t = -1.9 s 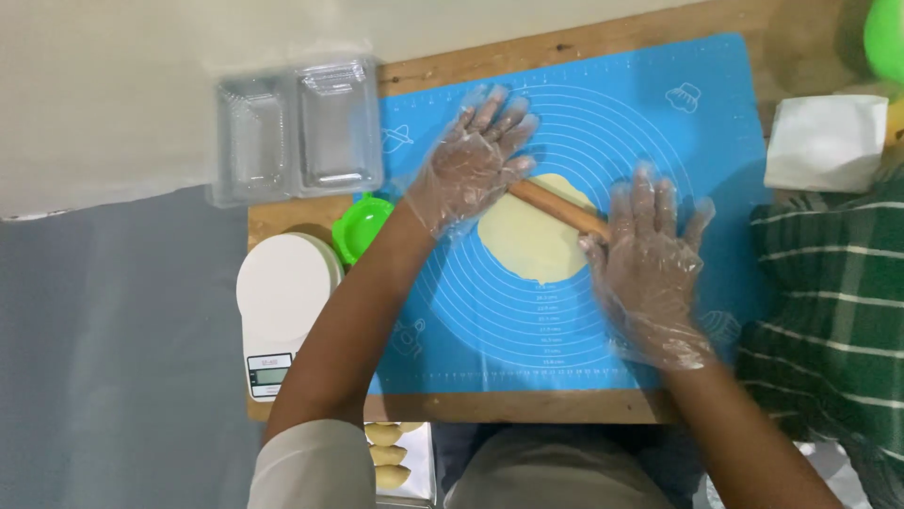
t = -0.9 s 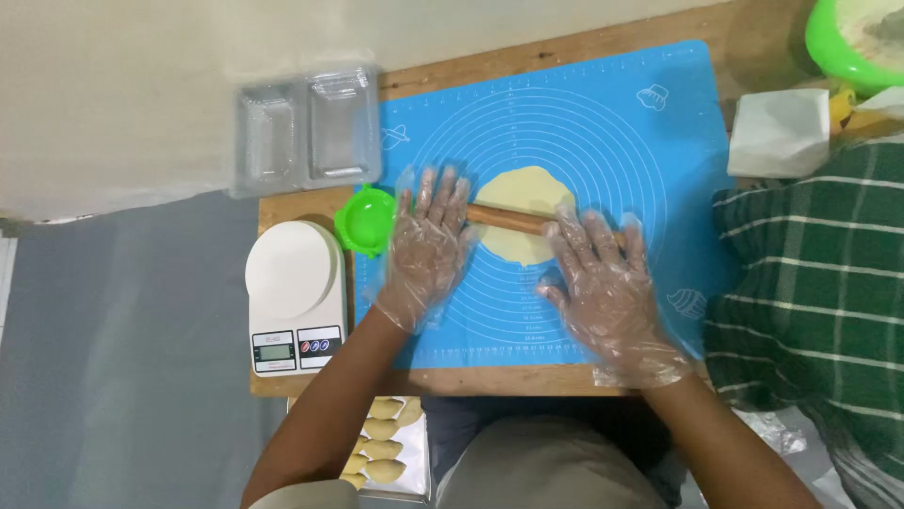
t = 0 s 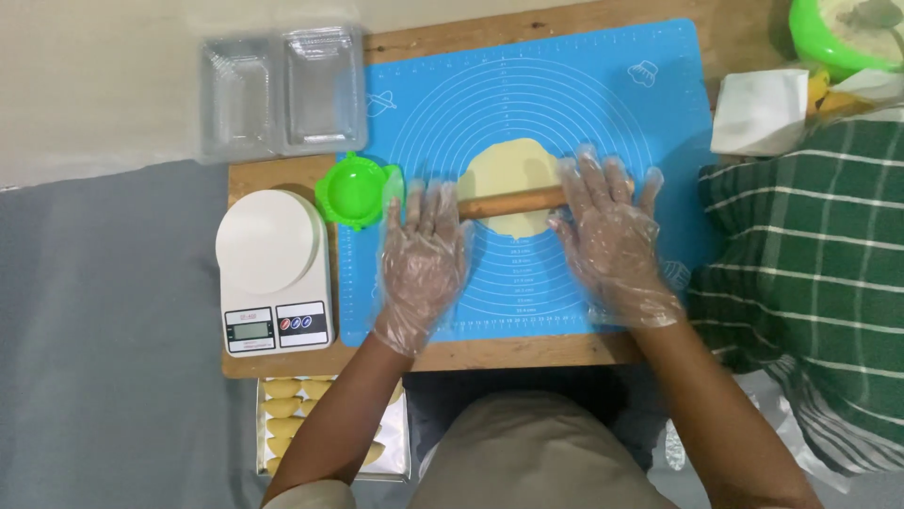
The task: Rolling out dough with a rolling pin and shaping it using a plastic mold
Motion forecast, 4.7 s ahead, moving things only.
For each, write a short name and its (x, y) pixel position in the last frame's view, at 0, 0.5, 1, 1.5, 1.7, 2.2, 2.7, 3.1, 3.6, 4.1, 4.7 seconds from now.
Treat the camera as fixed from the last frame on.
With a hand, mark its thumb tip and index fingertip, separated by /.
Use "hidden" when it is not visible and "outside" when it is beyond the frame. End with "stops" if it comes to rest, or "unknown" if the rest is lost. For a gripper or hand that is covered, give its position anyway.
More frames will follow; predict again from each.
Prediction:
wooden rolling pin: (525, 201) (526, 214) (531, 223) (528, 165) (524, 157) (533, 178) (532, 220) (529, 217) (511, 151) (523, 152) (533, 175)
left hand: (475, 223)/(452, 181) (464, 246)/(470, 206) (463, 228)/(484, 206) (496, 161)/(479, 121) (495, 134)/(477, 99) (511, 174)/(499, 124) (500, 225)/(489, 173) (489, 217)/(481, 172) (478, 146)/(459, 111) (489, 152)/(475, 109) (502, 182)/(509, 140)
right hand: (552, 223)/(565, 168) (563, 242)/(568, 188) (568, 233)/(567, 195) (539, 117)/(549, 70) (526, 103)/(534, 48) (550, 144)/(562, 98) (554, 243)/(585, 187) (569, 223)/(586, 172) (507, 59)/(515, 4) (517, 72)/(526, 23) (549, 122)/(568, 79)

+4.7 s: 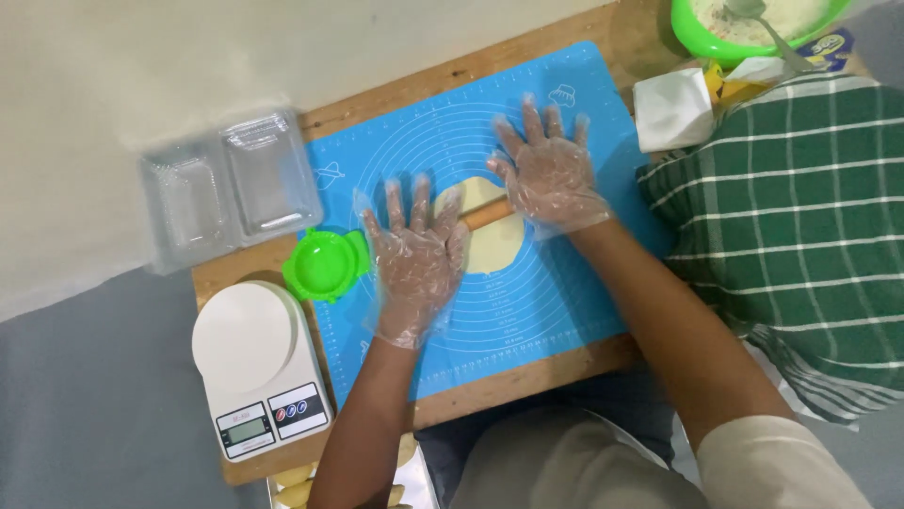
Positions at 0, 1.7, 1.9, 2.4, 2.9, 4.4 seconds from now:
wooden rolling pin: (489, 213) (489, 206) (488, 210) (482, 224) (486, 226) (495, 249)
left hand: (462, 228)/(458, 188) (472, 144)/(485, 111) (465, 162)/(472, 126) (442, 190)/(439, 149) (437, 238)/(417, 193) (451, 275)/(447, 244)
right hand: (491, 162)/(498, 120) (504, 253)/(515, 187) (500, 260)/(510, 194) (493, 281)/(495, 217) (508, 251)/(518, 194) (526, 236)/(534, 210)

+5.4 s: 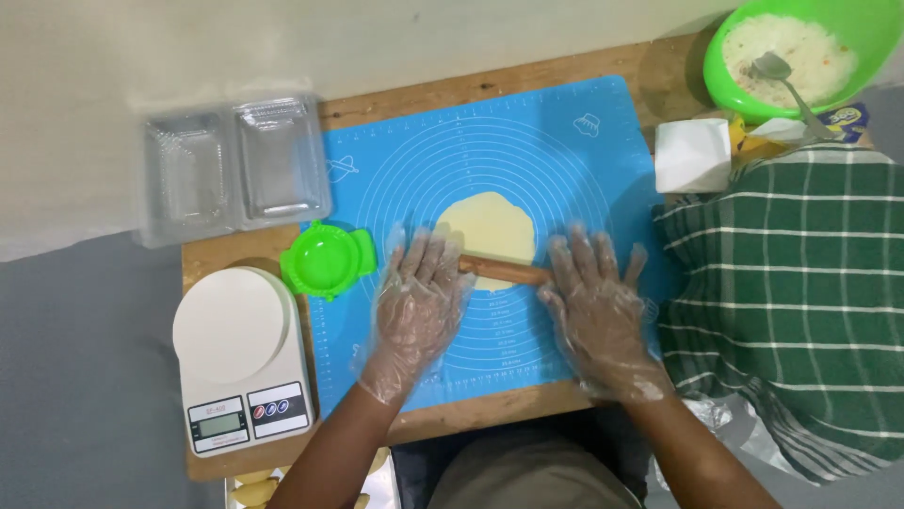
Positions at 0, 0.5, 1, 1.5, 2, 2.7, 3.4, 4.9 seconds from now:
wooden rolling pin: (514, 273) (512, 277) (502, 218) (507, 253) (511, 290) (510, 207) (516, 274) (600, 161)
left hand: (471, 277)/(455, 238) (461, 294)/(459, 252) (461, 193)/(443, 157) (476, 251)/(461, 207) (463, 286)/(461, 253) (467, 162)/(449, 121) (476, 285)/(460, 236) (484, 189)/(475, 188)
right hand: (542, 288)/(556, 235) (539, 282)/(554, 229) (514, 164)/(533, 117) (529, 238)/(547, 184) (538, 325)/(558, 266) (534, 145)/(555, 103) (535, 298)/(555, 237) (563, 159)/(559, 134)

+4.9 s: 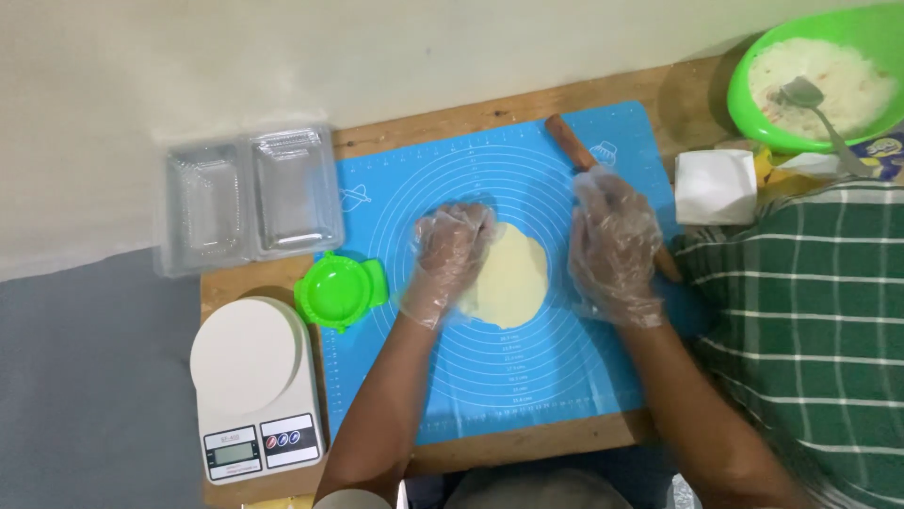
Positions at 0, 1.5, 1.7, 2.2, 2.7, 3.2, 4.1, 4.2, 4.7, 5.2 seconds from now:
flat pale dough sheet: (496, 274) (499, 281) (498, 280) (499, 287) (495, 296) (484, 226) (494, 271) stops
left hand: (495, 226)/(485, 226) (491, 239)/(502, 213) (497, 237)/(495, 207) (501, 252)/(507, 246) (469, 276)/(477, 269) (464, 248)/(460, 242) (496, 309)/(484, 317) (499, 305)/(481, 316) (485, 338)/(486, 315) (481, 268)/(476, 263)
right hand: (576, 202)/(572, 178) (520, 240)/(518, 234) (520, 237)/(519, 237) (516, 290)/(512, 242) (527, 282)/(525, 268) (515, 246)/(515, 239) (523, 301)/(527, 285) (519, 308)/(524, 287) (528, 285)/(521, 273) (532, 240)/(520, 235)

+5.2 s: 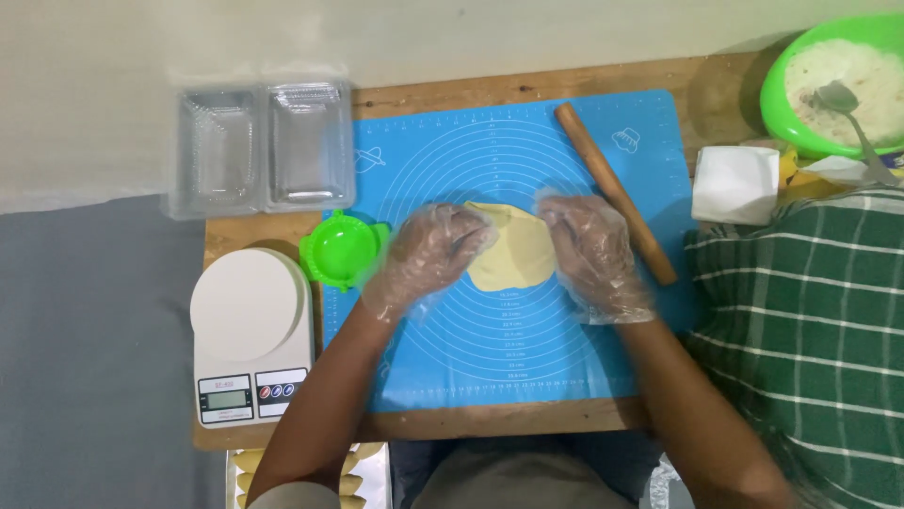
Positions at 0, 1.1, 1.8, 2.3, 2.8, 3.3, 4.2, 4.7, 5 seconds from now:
wooden rolling pin: (616, 194) (616, 194) (610, 186) (560, 215) (528, 270) (531, 275) (532, 289) (552, 276) (559, 250)
left hand: (493, 236)/(488, 232) (491, 216)/(504, 187) (467, 307)/(471, 262) (454, 292)/(445, 238) (474, 257)/(471, 208) (480, 277)/(472, 224) (464, 285)/(465, 244) (482, 262)/(486, 231) (507, 218)/(506, 170)
right hand: (548, 213)/(536, 208) (541, 235)/(530, 202) (609, 203)/(614, 173) (578, 242)/(586, 221) (556, 282)/(544, 256) (558, 292)/(556, 246) (570, 313)/(567, 277) (592, 296)/(603, 271) (591, 244)/(610, 202)

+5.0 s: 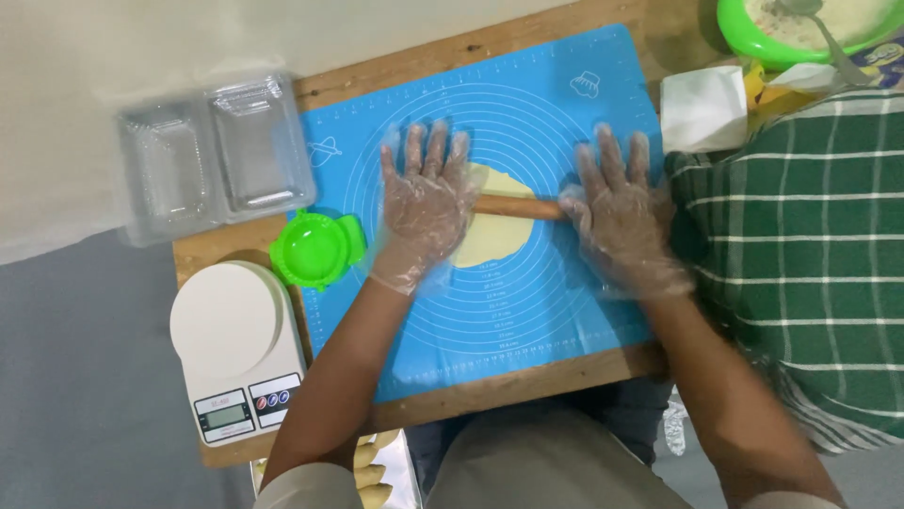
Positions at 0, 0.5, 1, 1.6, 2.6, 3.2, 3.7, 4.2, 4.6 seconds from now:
wooden rolling pin: (534, 209) (536, 199) (530, 209) (524, 216) (520, 258) (506, 178) (494, 154) (501, 166) (509, 204)
left hand: (474, 185)/(464, 135) (473, 175)/(463, 130) (475, 210)/(448, 162) (475, 217)/(463, 165) (467, 268)/(445, 217) (459, 183)/(431, 138) (429, 140)/(404, 100) (456, 160)/(430, 114) (458, 238)/(447, 185)
right hand: (564, 198)/(578, 150) (565, 181)/(574, 128) (563, 190)/(569, 137) (547, 216)/(576, 153) (557, 269)/(563, 216) (505, 121)/(509, 66) (490, 54)/(497, 31) (519, 90)/(528, 37) (536, 179)/(554, 122)

